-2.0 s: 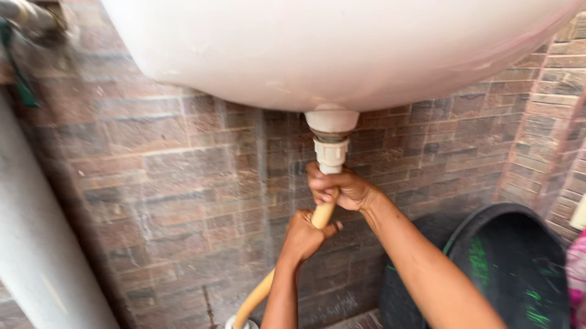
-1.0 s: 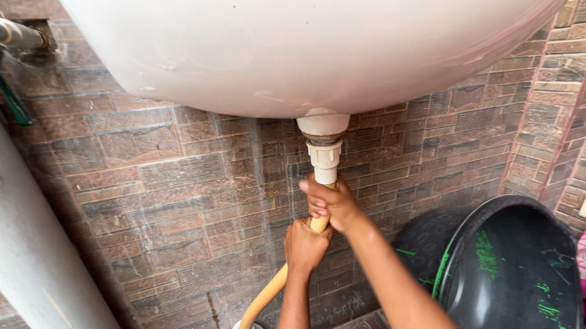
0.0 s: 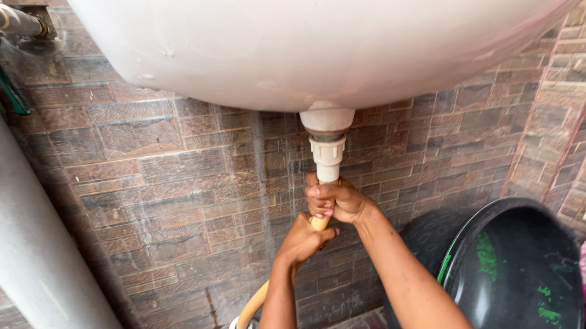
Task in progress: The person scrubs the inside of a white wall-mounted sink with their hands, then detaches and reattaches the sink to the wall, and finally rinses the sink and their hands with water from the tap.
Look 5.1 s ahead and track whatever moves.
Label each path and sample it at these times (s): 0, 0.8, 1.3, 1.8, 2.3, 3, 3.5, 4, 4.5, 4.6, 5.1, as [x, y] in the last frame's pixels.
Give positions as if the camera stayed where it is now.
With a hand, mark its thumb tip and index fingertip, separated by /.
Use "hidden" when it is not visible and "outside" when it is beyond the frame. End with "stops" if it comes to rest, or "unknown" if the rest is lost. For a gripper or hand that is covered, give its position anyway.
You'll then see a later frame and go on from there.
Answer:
left hand: [337, 231]/[327, 235] [327, 229]/[320, 233] [326, 227]/[318, 229] [326, 226]/[315, 223] [330, 237]/[318, 237] [297, 245]/[290, 249] [313, 273]/[307, 271] [303, 254]/[296, 254] [298, 260]/[291, 256] [299, 261]/[291, 255] [290, 255]/[264, 240]
right hand: [313, 187]/[322, 192] [312, 162]/[309, 156] [299, 160]/[308, 161] [306, 172]/[312, 176] [309, 203]/[326, 206] [294, 212]/[300, 225] [300, 236]/[309, 241] [324, 205]/[360, 172] [300, 133]/[307, 120] [296, 154]/[322, 121] outside

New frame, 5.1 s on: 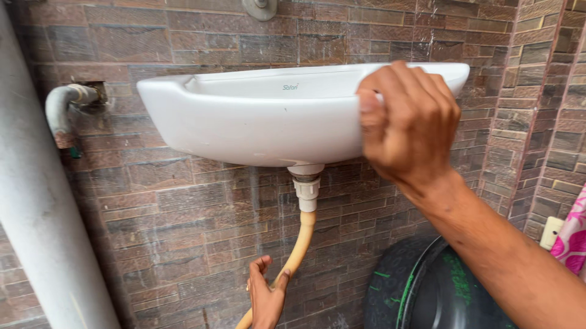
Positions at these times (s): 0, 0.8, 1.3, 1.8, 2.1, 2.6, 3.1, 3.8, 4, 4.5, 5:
yellow flexible drain hose: [287, 272] [297, 261] stops
left hand: [287, 268]/[266, 256] [305, 140]/[281, 106] [339, 58]/[299, 109] [326, 54]/[299, 100] [284, 71]/[273, 80] [179, 86]/[134, 78] [152, 105]/[159, 82] [134, 69]/[177, 84] [131, 71]/[173, 82] [136, 78]/[162, 63] [98, 75]/[157, 86]
right hand: [352, 95]/[365, 95] [341, 102]/[362, 105] [396, 97]/[367, 85] [470, 42]/[429, 41] [302, 84]/[323, 100] [261, 126]/[280, 82] [260, 123]/[290, 92] [226, 110]/[273, 104] [226, 118]/[272, 112] [189, 140]/[244, 132] [182, 116]/[223, 110]

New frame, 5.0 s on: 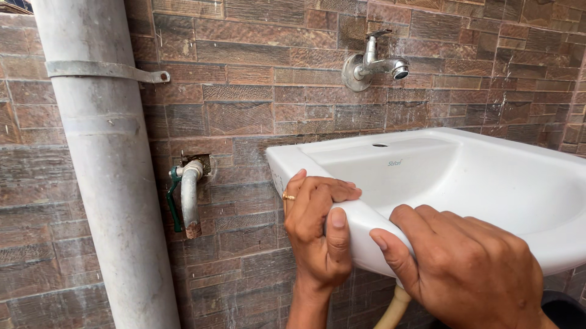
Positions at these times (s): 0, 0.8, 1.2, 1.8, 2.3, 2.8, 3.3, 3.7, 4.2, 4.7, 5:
left hand: [334, 210]/[350, 200] [387, 187]/[379, 213] [378, 183]/[370, 207] [366, 172]/[358, 199] [381, 186]/[376, 211] [463, 194]/[423, 213] [516, 204]/[469, 248] [517, 215]/[471, 258] [510, 184]/[485, 207] [472, 264]/[454, 277] [531, 187]/[523, 213]
right hand: [379, 234]/[405, 223] outside/[552, 208] [391, 242]/[396, 217] [579, 233]/outside [435, 298]/[489, 272] [552, 270]/outside [564, 241]/[553, 212] [538, 216]/[524, 242] [550, 175]/[553, 197] [543, 161]/[576, 177] [542, 137]/[585, 173]

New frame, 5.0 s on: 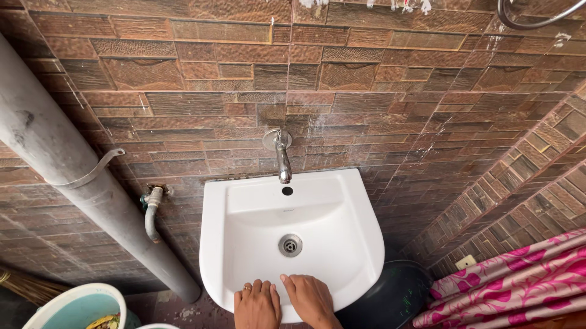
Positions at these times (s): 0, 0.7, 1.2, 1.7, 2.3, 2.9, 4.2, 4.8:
chrome tap handle: [280, 136] [271, 145] [270, 132] [281, 142] [287, 152] [274, 136] [275, 135] [283, 141]
left hand: [272, 289]/[268, 292] [278, 149]/[286, 136] [259, 159]/[258, 158] [299, 148]/[298, 137] [290, 205]/[288, 196] [299, 141]/[290, 139] [292, 136]/[283, 150] [303, 136]/[292, 150]
right hand: [286, 275]/[294, 291] [291, 203]/[284, 206] [290, 191]/[285, 193] [288, 189]/[283, 187] [296, 207]/[288, 199] [285, 194]/[283, 193] [291, 202]/[307, 180] [283, 186]/[278, 185]

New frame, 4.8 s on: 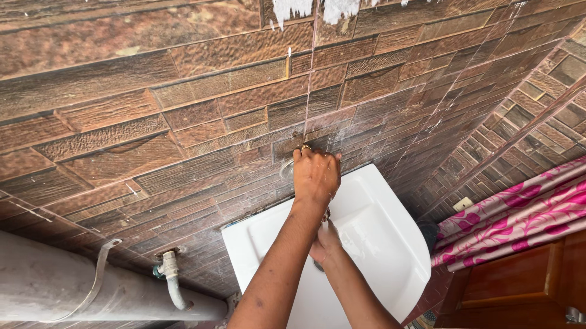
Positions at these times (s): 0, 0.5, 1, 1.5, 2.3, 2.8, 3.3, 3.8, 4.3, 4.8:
left hand: [340, 156]/[326, 172] [345, 175]/[328, 182] [279, 234]/[278, 214] [267, 259]/[251, 229] [272, 257]/[256, 230] [322, 191]/[333, 178] [333, 170]/[335, 162] [345, 172]/[333, 165] [317, 190]/[321, 186] [331, 169]/[323, 163]
right hand: [315, 206]/[306, 204] [256, 304]/[264, 273] [305, 261]/[326, 235] [353, 309]/[344, 281] [369, 295]/[369, 280] [327, 220]/[321, 227] [305, 231]/[304, 235] [315, 215]/[323, 224] [331, 233]/[333, 243] [318, 212]/[316, 212]

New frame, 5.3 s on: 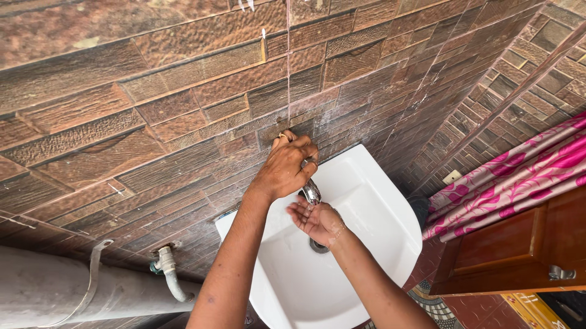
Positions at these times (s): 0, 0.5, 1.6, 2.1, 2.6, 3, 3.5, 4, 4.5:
left hand: [314, 165]/[315, 160] [325, 146]/[315, 147] [316, 161]/[313, 164] [330, 156]/[322, 145] [325, 153]/[319, 155] [328, 168]/[323, 149] [274, 247]/[277, 237] [274, 255]/[277, 245] [273, 231]/[274, 218]
right hand: [310, 200]/[297, 201] [322, 196]/[317, 192] [370, 230]/[404, 216] [319, 200]/[315, 207] [324, 190]/[330, 202] [367, 231]/[371, 249] [302, 312]/[304, 279] [329, 249]/[340, 220] [321, 317]/[310, 294]

